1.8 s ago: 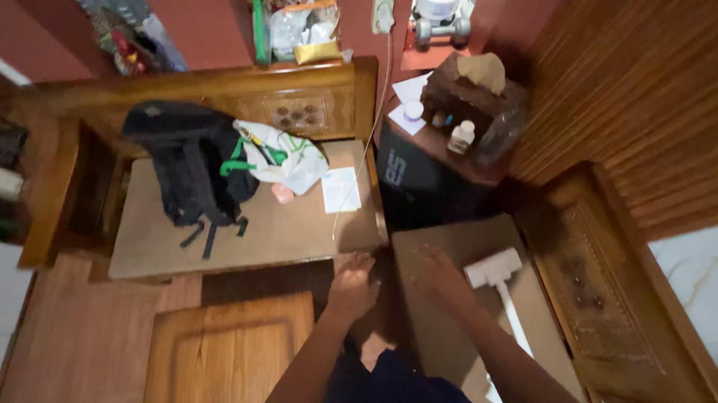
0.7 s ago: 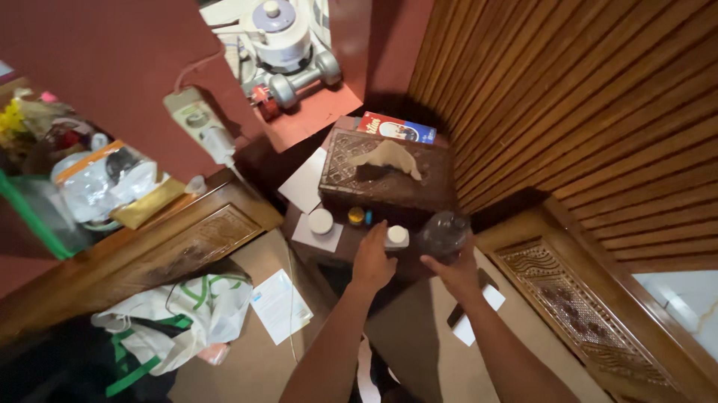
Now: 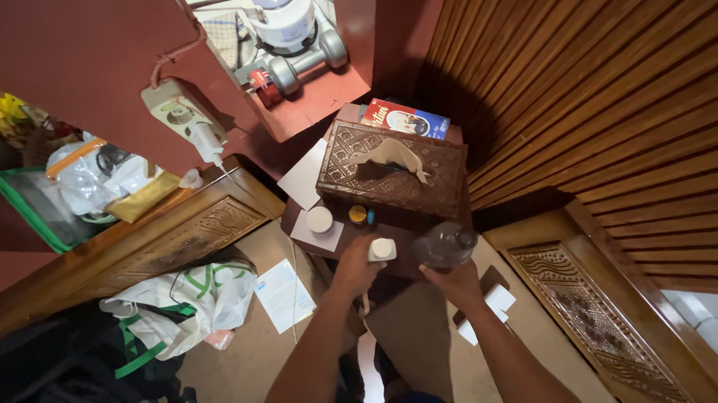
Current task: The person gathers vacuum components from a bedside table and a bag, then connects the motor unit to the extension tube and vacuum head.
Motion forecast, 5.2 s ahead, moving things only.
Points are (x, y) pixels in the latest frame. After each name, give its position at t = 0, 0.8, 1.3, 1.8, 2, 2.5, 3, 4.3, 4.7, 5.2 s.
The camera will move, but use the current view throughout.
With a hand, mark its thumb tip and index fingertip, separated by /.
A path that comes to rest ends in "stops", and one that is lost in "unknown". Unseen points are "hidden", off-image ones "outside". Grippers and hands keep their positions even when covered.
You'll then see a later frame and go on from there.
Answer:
square white medicine bottle: (381, 250) (402, 256) (397, 248) stops
larger white paper sheet: (303, 175) (303, 175) (303, 175) (303, 175) (313, 194) (312, 183) (297, 163) (429, 109) (418, 133) (395, 156)
red and blue booklet: (406, 120) (406, 120) (406, 120) (406, 120) (406, 120) (410, 132) (460, 71) (439, 98) (421, 127) (400, 145)
left hand: (383, 265)/(378, 239) (396, 266)/(397, 244) (380, 266)/(386, 240) (316, 197)/(296, 180) (319, 208)/(300, 190) (299, 184)/(294, 184) (290, 174)/(284, 172) (360, 154)/(349, 149) (316, 192)/(312, 189) (310, 208)/(308, 204)
right hand: (422, 269)/(430, 256) (421, 267)/(432, 252) (483, 237)/(484, 220) (469, 157)/(472, 152) (446, 157)/(451, 148) (438, 148)/(442, 136) (495, 103)/(503, 94) (457, 129)/(468, 109) (439, 145)/(439, 134) (421, 174)/(421, 170)

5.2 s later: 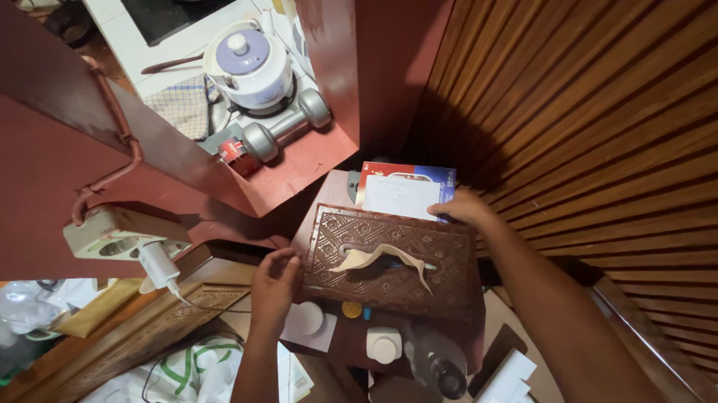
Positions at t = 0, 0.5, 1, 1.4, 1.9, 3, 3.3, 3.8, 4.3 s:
red and blue booklet: (406, 188) (442, 162) stops
small white paper card: (309, 328) (309, 328) (309, 328) (290, 295) (302, 298) (404, 231) (447, 168) (427, 171) (430, 178)
round jar with white lid: (306, 319) (306, 319) (306, 319) (314, 283) (340, 319) (366, 320) stops
carved wooden tissue box: (388, 262) (388, 262) (388, 262) (388, 262) (388, 262) (388, 262) (388, 262) (388, 262) (421, 241)
left hand: (296, 259)/(294, 252) (297, 262)/(294, 253) (298, 297)/(293, 271) (309, 296)/(293, 272) (308, 297)/(280, 277) (393, 240)/(378, 220) (417, 183)/(405, 160) (399, 186)/(400, 171) (352, 193)/(341, 180)
right hand: (432, 210)/(432, 204) (475, 181)/(489, 183) (345, 339)/(348, 309) (311, 294)/(319, 264) (334, 333)/(346, 296) (448, 237)/(459, 194) (471, 169)/(469, 149) (450, 174)/(449, 164) (485, 183)/(483, 181)

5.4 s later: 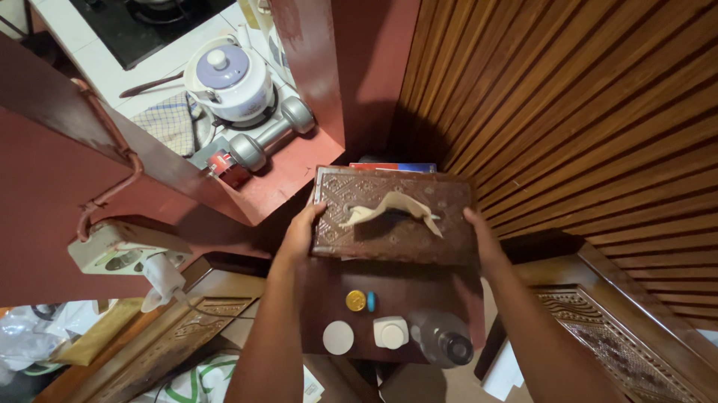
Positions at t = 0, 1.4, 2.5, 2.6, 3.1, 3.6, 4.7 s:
round jar with white lid: (338, 337) (338, 337) (348, 329) (352, 325) (340, 295) (330, 293) (326, 309)
carved wooden tissue box: (393, 216) (387, 213) (377, 284) stops
left hand: (322, 205)/(337, 203) (321, 203)/(334, 207) (363, 327)/(349, 287) (364, 331)/(351, 294) (351, 296)/(334, 266) (344, 297)/(320, 276) (363, 297)/(363, 294)
right hand: (467, 210)/(446, 211) (459, 205)/(446, 200) (394, 365)/(392, 348) (381, 351)/(381, 330) (366, 358)/(367, 344) (362, 385)/(362, 371) outside/(374, 391)

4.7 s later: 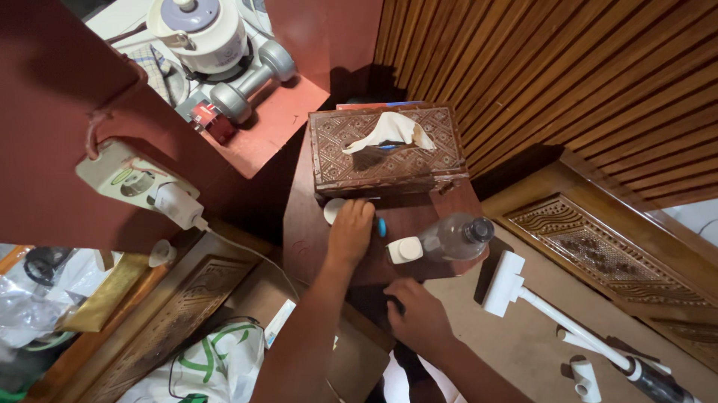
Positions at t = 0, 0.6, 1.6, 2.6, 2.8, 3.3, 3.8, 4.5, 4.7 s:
clear plastic bottle: (455, 237) (455, 237) (455, 237) (455, 237) (455, 237) (455, 237) (459, 205) (447, 188) (444, 203)
square white medicine bottle: (405, 250) (405, 250) (407, 240) (395, 203) stops
small blue-capped container: (381, 227) (381, 227) (384, 221) (376, 209) stops
left hand: (368, 216)/(369, 212) (367, 221)/(370, 208) (383, 230)/(378, 221) (376, 221)/(369, 215) (375, 219)/(368, 215) (357, 231)/(340, 223) (348, 217)/(326, 201) (331, 226)/(311, 207) (319, 239)/(295, 221)
right hand: (390, 305)/(388, 292) (393, 307)/(392, 297) (392, 266)/(422, 236) (387, 231)/(409, 194) (386, 231)/(409, 191) (444, 279)/(466, 264) (429, 234)/(454, 211) (423, 221)/(450, 187) (433, 233)/(465, 205)

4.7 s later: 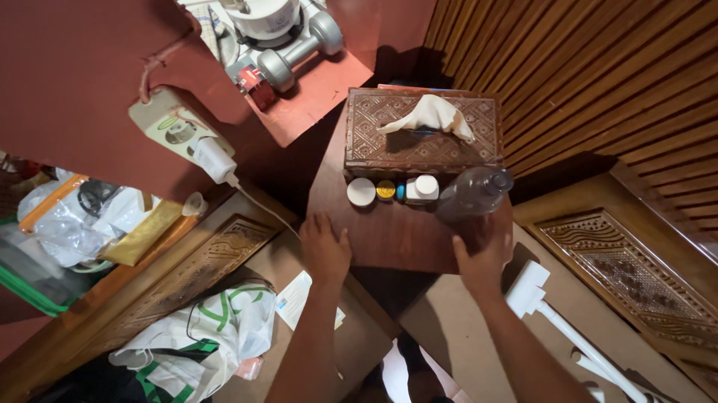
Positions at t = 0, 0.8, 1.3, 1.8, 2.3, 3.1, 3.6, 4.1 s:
left hand: (344, 231)/(323, 211) (397, 256)/(395, 252) (398, 255)/(394, 242) (413, 274)/(414, 253) (409, 266)/(408, 266) (435, 255)/(433, 246) (425, 247)/(421, 239) (435, 251)/(425, 242)
right hand: (458, 239)/(494, 214) (419, 267)/(414, 255) (436, 247)/(409, 244) (440, 248)/(411, 247) (413, 273)/(412, 255) (507, 235)/(510, 229) (487, 164)/(487, 161) (501, 159)/(497, 156)

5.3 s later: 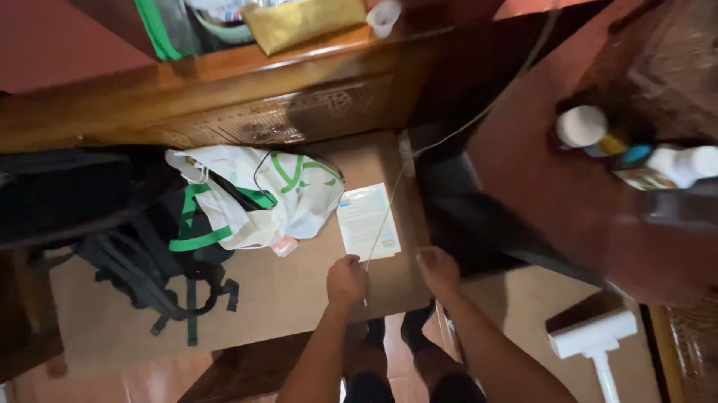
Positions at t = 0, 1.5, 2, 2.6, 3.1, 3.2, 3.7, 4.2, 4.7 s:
white oil patch packet: (368, 223) (414, 252) (482, 301) (504, 322) (555, 241) (574, 209) (577, 176) (587, 175) (590, 172)
white charging cable: (413, 157) (504, 125) stops
left hand: (363, 265)/(357, 259) (357, 255)/(387, 254) (469, 337)/(475, 270) (513, 385)/(522, 303) (529, 256)/(540, 243) (546, 238)/(540, 215) (564, 173)/(551, 147) (570, 174)/(562, 133) (574, 167)/(567, 128)
right hand: (421, 255)/(424, 250) (452, 277)/(450, 267) (619, 310)/(612, 289) (635, 315)/(636, 270) (680, 282)/(668, 259) (686, 265)/(678, 248) (659, 228)/(668, 221) (675, 229)/(701, 215) (671, 226)/(700, 204)

